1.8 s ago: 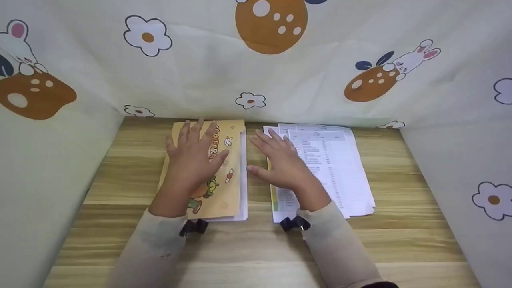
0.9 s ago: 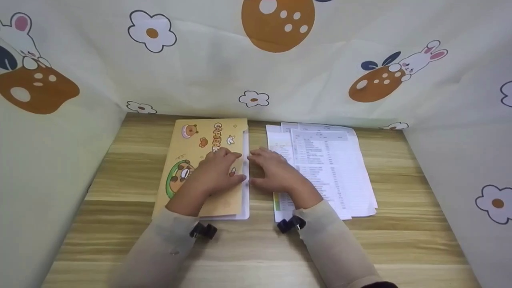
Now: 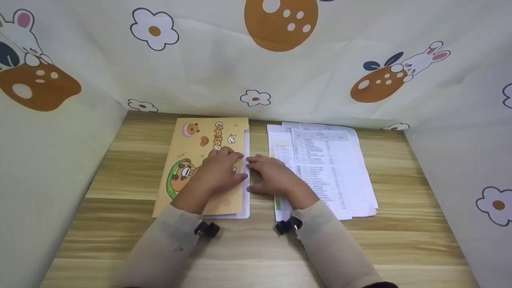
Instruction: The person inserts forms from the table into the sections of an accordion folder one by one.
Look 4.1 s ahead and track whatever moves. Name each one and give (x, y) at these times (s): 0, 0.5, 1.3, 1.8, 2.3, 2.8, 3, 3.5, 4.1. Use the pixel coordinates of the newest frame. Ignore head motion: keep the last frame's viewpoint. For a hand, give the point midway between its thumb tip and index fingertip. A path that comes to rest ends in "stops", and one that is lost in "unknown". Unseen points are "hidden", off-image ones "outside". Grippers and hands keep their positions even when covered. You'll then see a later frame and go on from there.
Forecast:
left hand: (242, 167) (243, 161) (245, 154) (240, 148) (231, 136) (214, 123) (209, 121) (199, 117) (199, 118)
right hand: (244, 179) (244, 180) (244, 178) (244, 180) (244, 179) (245, 179) (245, 179) (245, 179) (253, 169)

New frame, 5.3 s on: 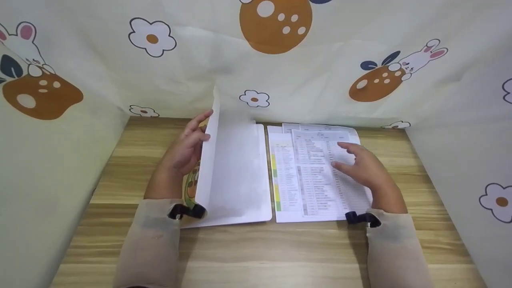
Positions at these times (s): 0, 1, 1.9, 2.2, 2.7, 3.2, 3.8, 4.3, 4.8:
printed form with creased corner: (331, 171) (331, 171) (331, 171) (330, 171) (328, 169) (327, 160) (312, 148) (284, 137) (267, 145)
right hand: (331, 157) (348, 165) (349, 169) (350, 166) (354, 160) (354, 149) (345, 133) (320, 123) (301, 126)

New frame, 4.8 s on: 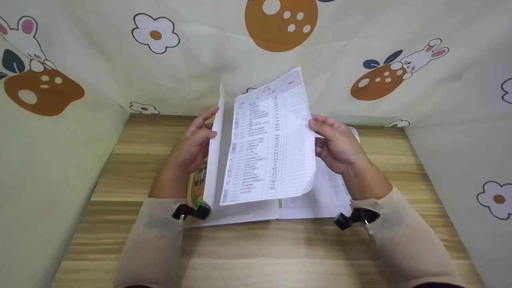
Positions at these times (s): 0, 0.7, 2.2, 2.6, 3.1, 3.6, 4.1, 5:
printed form with creased corner: (270, 142) (258, 146) (236, 151) stops
right hand: (304, 124) (288, 123) (249, 140) (248, 141) (268, 141) (316, 144) (331, 159) (328, 167)

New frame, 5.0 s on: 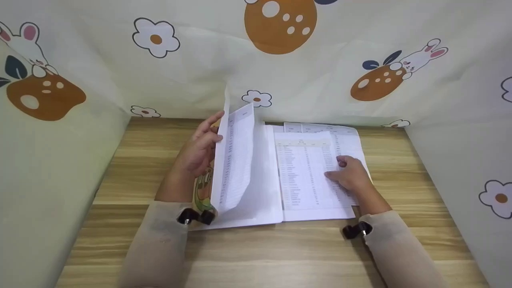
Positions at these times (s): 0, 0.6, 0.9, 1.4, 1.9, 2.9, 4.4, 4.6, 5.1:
form with yellow-green stripe: (310, 175) (310, 174) (312, 173) (320, 167) (328, 161) (305, 146) (268, 159) (261, 160) (255, 160)
right hand: (329, 168) (336, 164) (338, 162) (346, 158) (354, 148) (339, 135) (295, 148) (289, 148) (274, 149)

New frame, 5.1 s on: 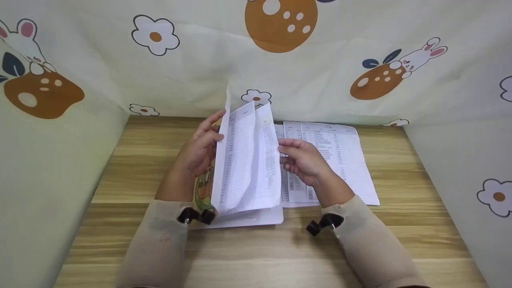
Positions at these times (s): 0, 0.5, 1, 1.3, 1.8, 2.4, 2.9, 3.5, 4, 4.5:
right hand: (274, 148) (268, 148) (262, 150) (260, 151) (278, 148) (327, 142) (349, 142) (358, 149) (355, 159) (355, 162)

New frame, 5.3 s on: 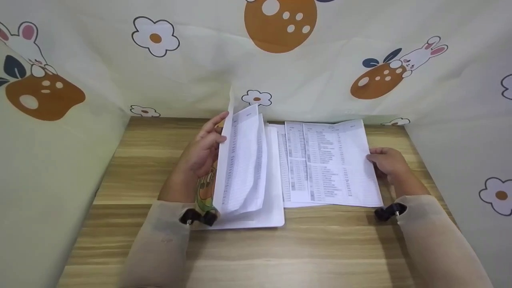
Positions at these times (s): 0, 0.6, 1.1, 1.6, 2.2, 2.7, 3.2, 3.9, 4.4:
printed form with gray table: (341, 162) (345, 157) (340, 155) (325, 150) (315, 151) (312, 147) (314, 145) (310, 148) (297, 161)
right hand: (364, 157) (371, 153) (366, 149) (356, 146) (346, 141) (343, 140) (345, 138) (342, 141) (329, 153)

